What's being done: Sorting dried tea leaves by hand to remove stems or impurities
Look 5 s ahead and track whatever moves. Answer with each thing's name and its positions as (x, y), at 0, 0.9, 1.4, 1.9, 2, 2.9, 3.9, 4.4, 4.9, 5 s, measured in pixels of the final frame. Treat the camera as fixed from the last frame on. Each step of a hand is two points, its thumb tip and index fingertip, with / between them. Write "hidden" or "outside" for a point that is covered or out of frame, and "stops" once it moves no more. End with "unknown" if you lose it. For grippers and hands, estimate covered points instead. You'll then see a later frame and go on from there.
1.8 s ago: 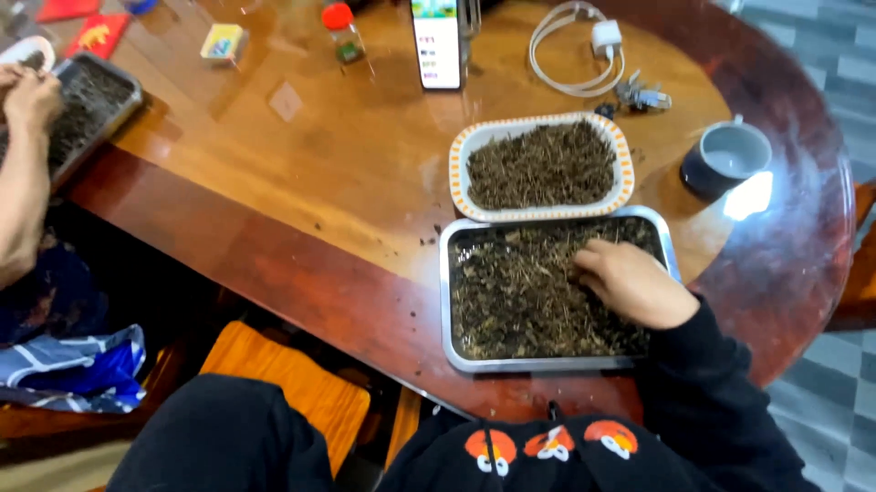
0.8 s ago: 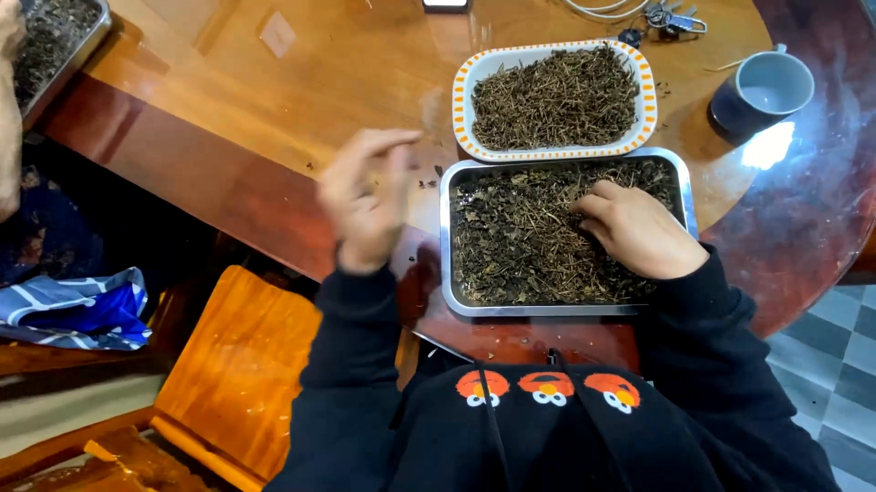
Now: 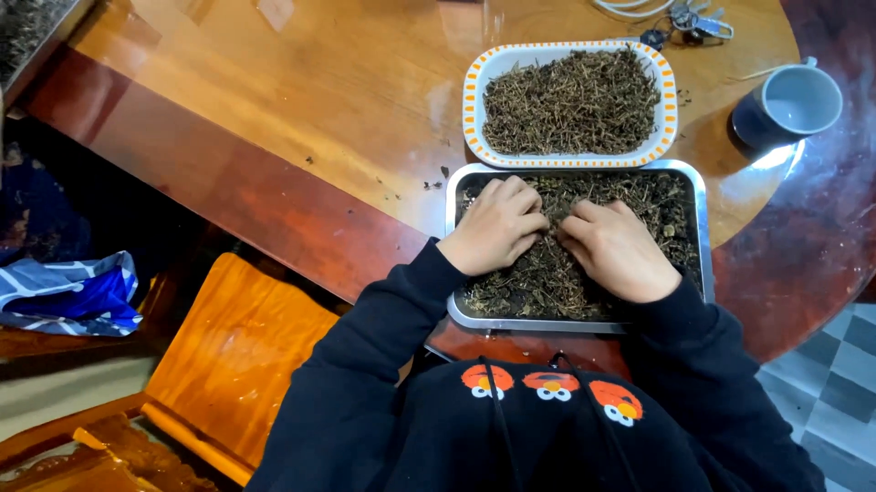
small bunch of dried tea stems: hidden hidden (620, 207) (624, 206) (625, 206) (633, 204) (656, 196) (648, 199) (592, 247) (593, 245)
small bunch of dried tea stems: hidden hidden (533, 207) (527, 212) (515, 208) hidden (528, 228) (534, 230) stops
left hand: (538, 235)/(537, 226) (532, 227)/(535, 229) (535, 208)/(536, 205) (528, 213)/(531, 210) (516, 204)/(522, 204) (550, 255)/(559, 242) (525, 224)/(518, 232) (556, 297)/(557, 277) (542, 243)/(540, 242) (541, 234)/(539, 233)
right hand: (564, 245)/(569, 241) (642, 190)/(642, 188) (633, 193)/(626, 186) (573, 248)/(580, 244) (575, 245)/(581, 242) (650, 190)/(644, 188) (666, 190)/(667, 192) (662, 199)/(654, 183) (593, 249)/(592, 245) (581, 263)/(582, 254)

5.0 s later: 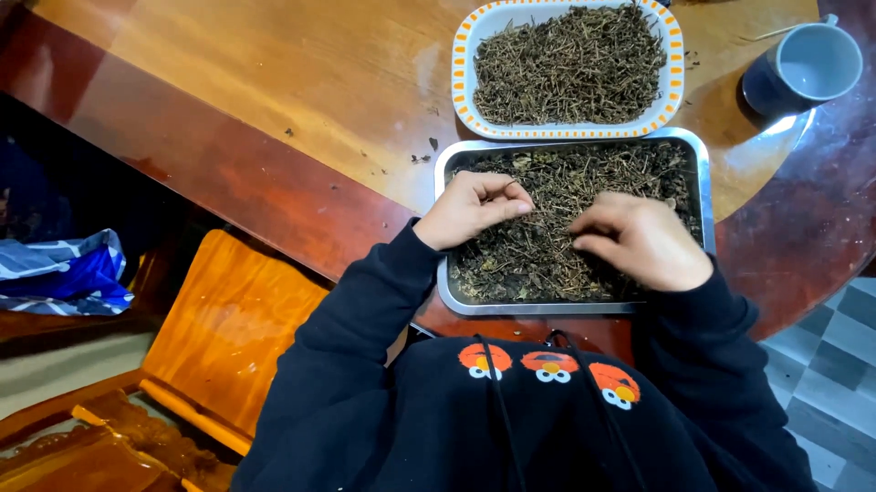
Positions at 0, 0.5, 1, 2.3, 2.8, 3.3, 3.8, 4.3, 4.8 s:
small bunch of dried tea stems: (586, 221) (592, 209) (626, 191) hidden (605, 199) (628, 184) (626, 188) (620, 192) (614, 195)
small bunch of dried tea stems: (530, 206) (505, 164) (496, 161) (509, 172) (520, 188) (530, 203) (540, 218) (505, 182) hidden
left hand: (532, 210)/(530, 209) (507, 170)/(509, 188) (501, 166)/(496, 187) (499, 179)/(509, 171) (542, 237)/(542, 230) (522, 235)/(536, 233) (533, 218)/(539, 216) (504, 167)/(509, 182) (530, 216)/(533, 212)
right hand: (574, 240)/(575, 230) (596, 216)/(593, 213) (636, 185)/(634, 182) (548, 244)/(555, 238) (599, 190)/(602, 194) (634, 167)/(629, 171) (625, 174)/(624, 164) (549, 230)/(542, 219) (587, 204)/(595, 194)

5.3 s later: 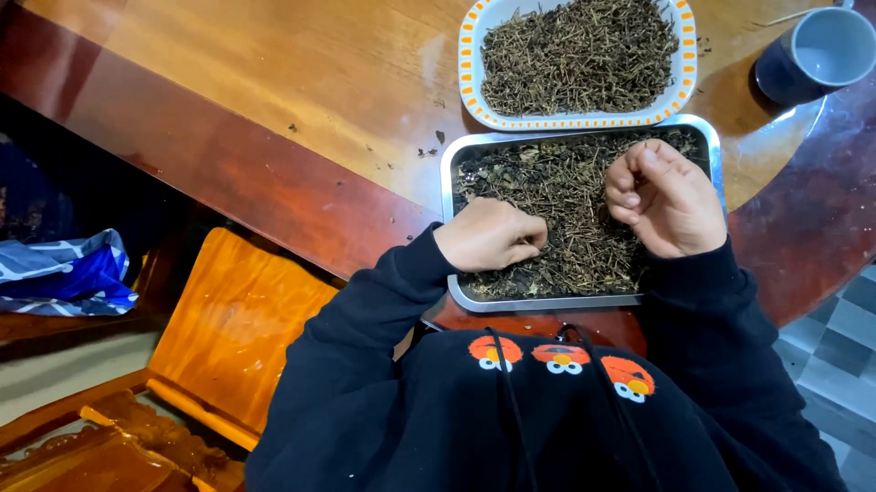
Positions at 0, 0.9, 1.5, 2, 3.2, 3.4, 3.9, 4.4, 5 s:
small bunch of dried tea stems: (639, 178) (625, 181) (617, 183) hidden hidden (614, 171) (586, 189) (561, 204) (623, 185)
small bunch of dried tea stems: hidden (488, 176) hidden hidden hidden hidden hidden (537, 195) (529, 169)
left hand: (535, 248)/(533, 247) (494, 165)/(505, 172) (547, 245)/(539, 242) (537, 257)/(539, 240) (524, 178)/(542, 171) (536, 194)/(547, 188) (523, 203)/(522, 211) (534, 189)/(536, 189) (531, 170)/(525, 192)
right hand: (639, 158)/(643, 172) (569, 234)/(569, 229) (622, 178)/(623, 172) (641, 170)/(643, 172) (691, 134)/(665, 143) (627, 163)/(610, 155) (558, 224)/(557, 216) (569, 209)/(565, 205) (627, 158)/(620, 154)

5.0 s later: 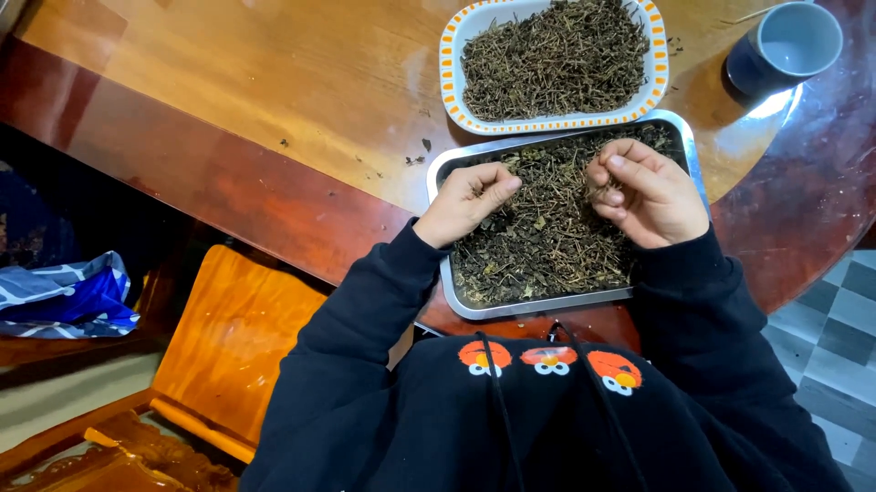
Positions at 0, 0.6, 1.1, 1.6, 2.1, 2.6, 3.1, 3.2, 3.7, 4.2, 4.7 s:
small bunch of dried tea stems: (606, 187) (651, 165) (651, 110) hidden hidden hidden hidden hidden hidden hidden hidden
small bunch of dried tea stems: (515, 176) (510, 181) (517, 186) (516, 180) (539, 46) hidden hidden hidden hidden hidden hidden
left hand: (517, 177)/(512, 199) (508, 183)/(514, 191) (520, 182)/(505, 209) (523, 179)/(519, 190) (559, 57)/(559, 43) (519, 201)/(525, 180) (505, 155)/(507, 130) (486, 150)/(493, 126) (487, 125)/(491, 123) (515, 137)/(509, 145) (520, 161)/(516, 158)
right hand: (609, 161)/(602, 158) (663, 131)/(644, 137) (654, 74)/(645, 79) (605, 19)/outside (690, 109)/(672, 93) (631, 144)/(618, 137) (636, 144)/(621, 140) (629, 147)/(615, 143) (611, 146)/(599, 140) (605, 157)/(597, 147) (580, 188)/(575, 178)

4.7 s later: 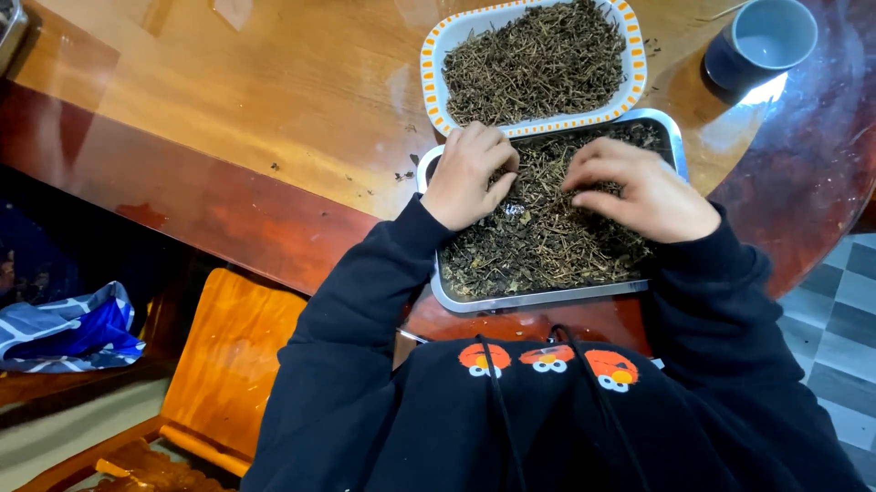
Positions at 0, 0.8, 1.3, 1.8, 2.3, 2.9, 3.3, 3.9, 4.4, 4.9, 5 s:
small bunch of dried tea stems: hidden (590, 169) (628, 134) hidden hidden (586, 162) (626, 146) (641, 142) (633, 142) (595, 156) (593, 156)
left hand: (510, 170)/(506, 167) (518, 178)/(535, 170) (538, 247)/(547, 235) (536, 230)/(540, 226) (535, 203)/(528, 203) (530, 194)/(532, 200) (531, 205)/(542, 205) (520, 191)/(528, 199) (517, 191)/(529, 195) (553, 226)/(556, 214) (550, 227)/(544, 220)
right hand: (570, 194)/(564, 184) (586, 167)/(581, 158) (630, 143)/(629, 128) (586, 175)/(572, 172) (564, 210)/(568, 198) (584, 162)/(580, 162) (626, 134)/(617, 128) (648, 117)/(630, 120) (642, 124)/(623, 131) (598, 151)/(590, 157) (594, 152)/(587, 157)

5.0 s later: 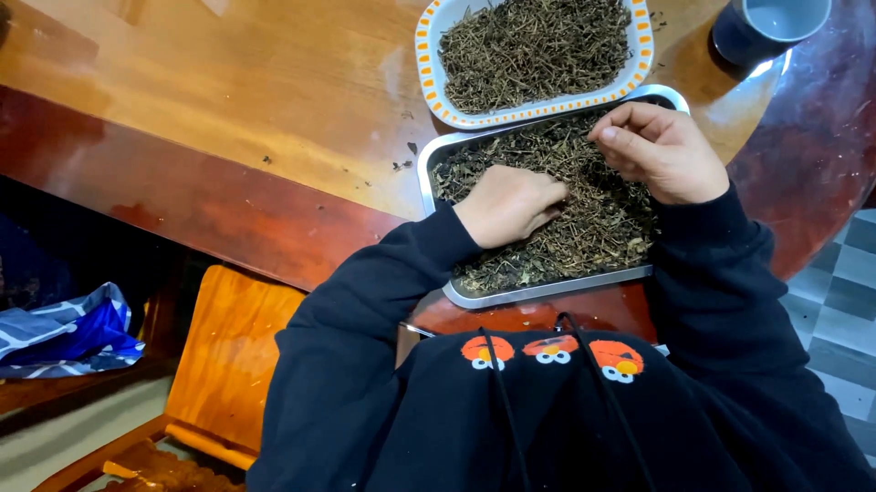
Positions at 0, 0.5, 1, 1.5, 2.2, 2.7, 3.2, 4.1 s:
small bunch of dried tea stems: (600, 135) (586, 162) (604, 141) (627, 116) (651, 126) (568, 171) (579, 161) (602, 140)
left hand: (555, 211)/(549, 204) (535, 176)/(537, 178) (515, 147)/(526, 142) (552, 211)/(563, 187) (543, 183)/(544, 181) (532, 163)/(531, 165) (546, 186)/(536, 178) (534, 160)/(524, 164)
right hand: (601, 131)/(593, 137) (586, 161)/(587, 160) (569, 167)/(573, 161) (623, 116)/(622, 116) (657, 131)/(651, 122) (574, 168)/(570, 165) (574, 177)/(578, 172) (607, 143)/(608, 138)

